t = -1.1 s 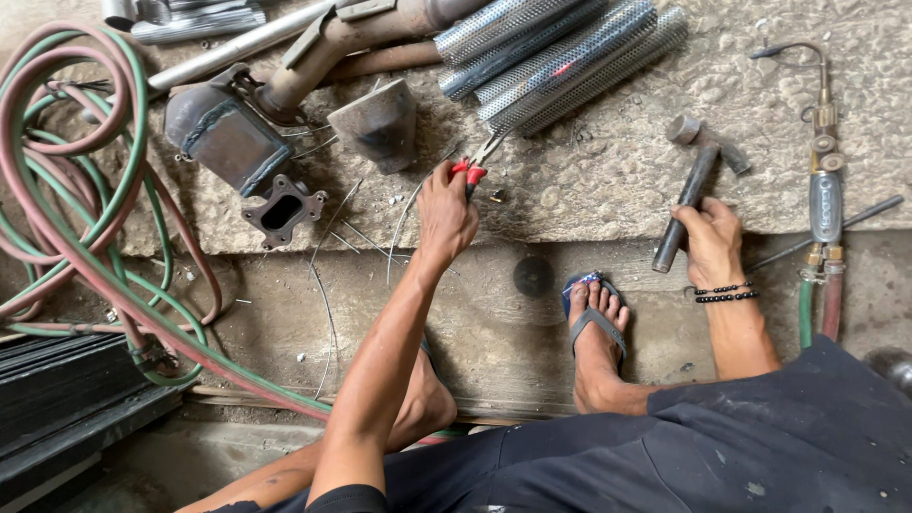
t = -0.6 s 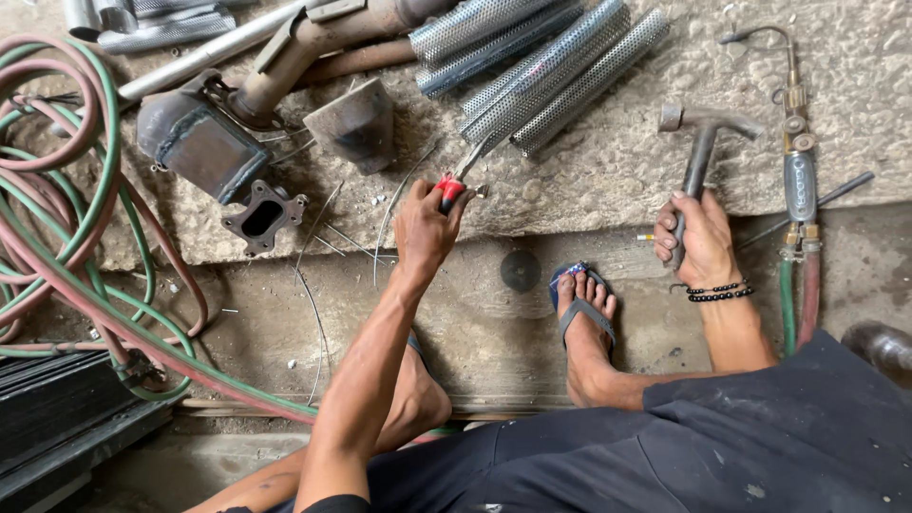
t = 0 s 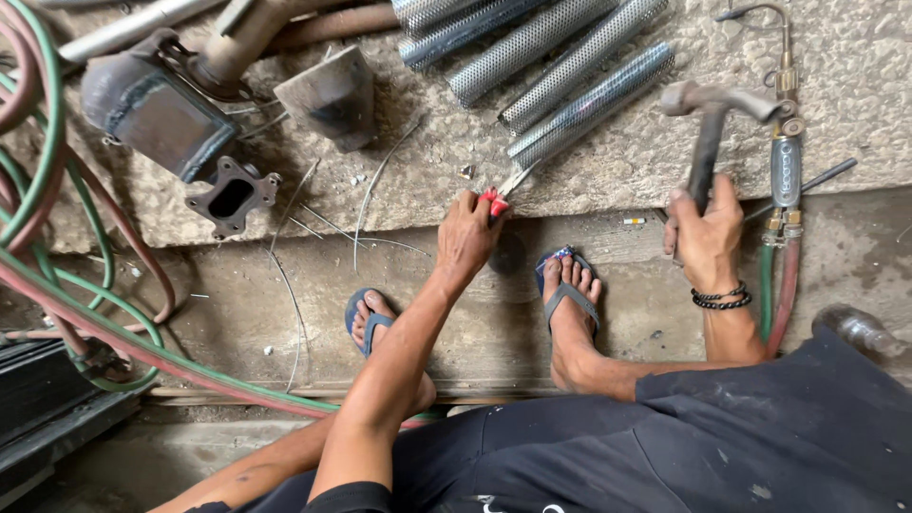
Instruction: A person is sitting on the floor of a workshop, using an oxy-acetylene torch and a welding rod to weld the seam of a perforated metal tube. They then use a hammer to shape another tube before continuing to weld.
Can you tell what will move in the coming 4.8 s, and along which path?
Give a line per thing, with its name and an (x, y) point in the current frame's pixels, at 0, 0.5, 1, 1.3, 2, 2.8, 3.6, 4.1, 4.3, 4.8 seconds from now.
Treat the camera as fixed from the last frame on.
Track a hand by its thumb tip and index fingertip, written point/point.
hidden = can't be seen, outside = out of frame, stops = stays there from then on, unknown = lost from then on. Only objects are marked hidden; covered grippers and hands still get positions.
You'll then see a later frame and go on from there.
red-handled pliers: (500, 197) (497, 196) (494, 195) (496, 195) (496, 198) (494, 194) (492, 191) (449, 171) (436, 138) (439, 130)
metal hammer: (707, 147) (579, 190) (578, 167) (556, 190) (558, 170) (597, 154) (597, 156) (706, 145) (695, 153) (676, 164)
perforated metal tube: (591, 105) (595, 108) (592, 102) (599, 103) (597, 101) (596, 105) (596, 103) (561, 84) (530, 51) (552, 53)
left hand: (508, 224)/(487, 219) (501, 227)/(484, 227) (497, 229)/(484, 225) (497, 231)/(484, 225) (481, 222)/(475, 221) (476, 220)/(473, 216) (477, 220)/(473, 214) (451, 200)/(435, 205) (445, 165)/(422, 176) (447, 157)/(426, 167)
right hand: (680, 198)/(689, 200) (594, 228)/(606, 217) (588, 212)/(608, 211) (575, 227)/(594, 220) (569, 209)/(594, 203) (601, 197)/(630, 198) (602, 199)/(627, 207) (682, 185)/(675, 208) (671, 189)/(666, 211) (655, 196)/(651, 219)

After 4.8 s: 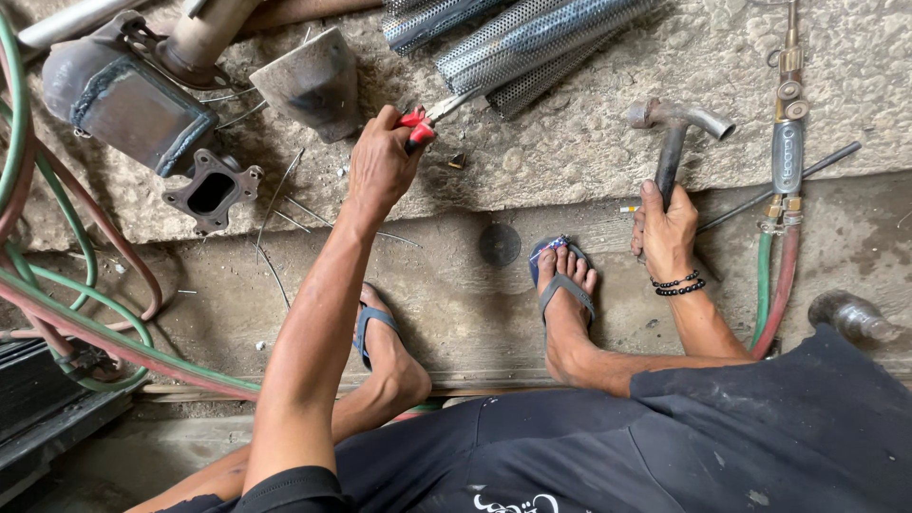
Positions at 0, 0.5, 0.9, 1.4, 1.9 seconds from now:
red-handled pliers: (425, 121) (418, 123) (413, 122) (413, 83) (415, 79)
perforated metal tube: (542, 37) (547, 42) (516, 30) (523, 2) (523, 2)
left hand: (434, 149)/(412, 159) (428, 154)/(405, 163) (425, 149)/(409, 162) (423, 109)/(408, 108) (397, 116)/(402, 108)

